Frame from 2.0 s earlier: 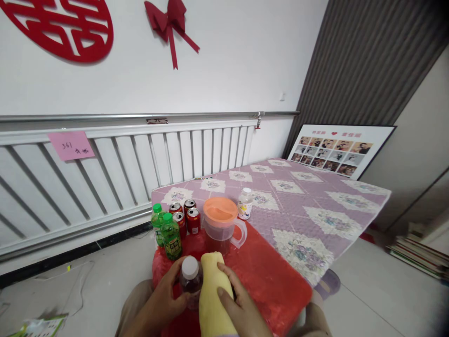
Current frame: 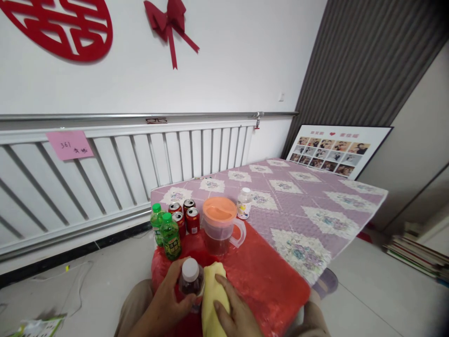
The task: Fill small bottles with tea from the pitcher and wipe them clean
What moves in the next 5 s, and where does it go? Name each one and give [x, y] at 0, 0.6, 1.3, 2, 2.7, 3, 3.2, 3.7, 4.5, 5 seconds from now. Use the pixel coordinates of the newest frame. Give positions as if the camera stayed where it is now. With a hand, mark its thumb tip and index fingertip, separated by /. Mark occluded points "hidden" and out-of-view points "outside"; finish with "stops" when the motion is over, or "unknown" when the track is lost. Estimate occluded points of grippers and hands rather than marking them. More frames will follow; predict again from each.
yellow cloth: [213, 301] [213, 303] [211, 301] [211, 301] [212, 297] [213, 296] [212, 290] [211, 298] [213, 293] [211, 299]
left hand: [191, 296]/[194, 263] [189, 291]/[190, 262] [187, 292]/[190, 260] [186, 298]/[192, 261] [189, 292]/[191, 264] [188, 291]/[189, 258] [189, 291]/[187, 257] [185, 291]/[187, 260] [189, 288]/[185, 258] [185, 291]/[188, 259]
right hand: [217, 302]/[216, 276] [218, 307]/[213, 278] [215, 303]/[212, 276] [217, 300]/[214, 275] [216, 298]/[213, 272] [218, 296]/[214, 269] [216, 289]/[213, 261] [216, 299]/[211, 272] [218, 292]/[215, 264] [217, 297]/[215, 266]

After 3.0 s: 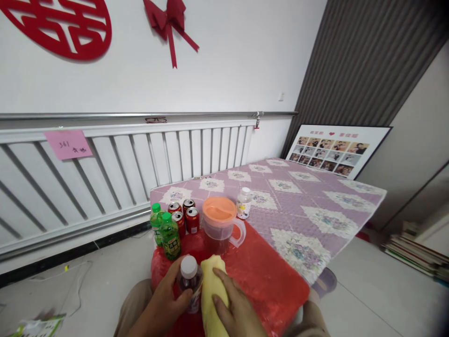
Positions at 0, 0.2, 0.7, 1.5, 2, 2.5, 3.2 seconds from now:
right hand: [218, 296]/[214, 269] [216, 290]/[213, 261] [216, 299]/[211, 272] [218, 292]/[215, 264] [217, 297]/[215, 266] [216, 286]/[214, 257] [217, 280]/[211, 252]

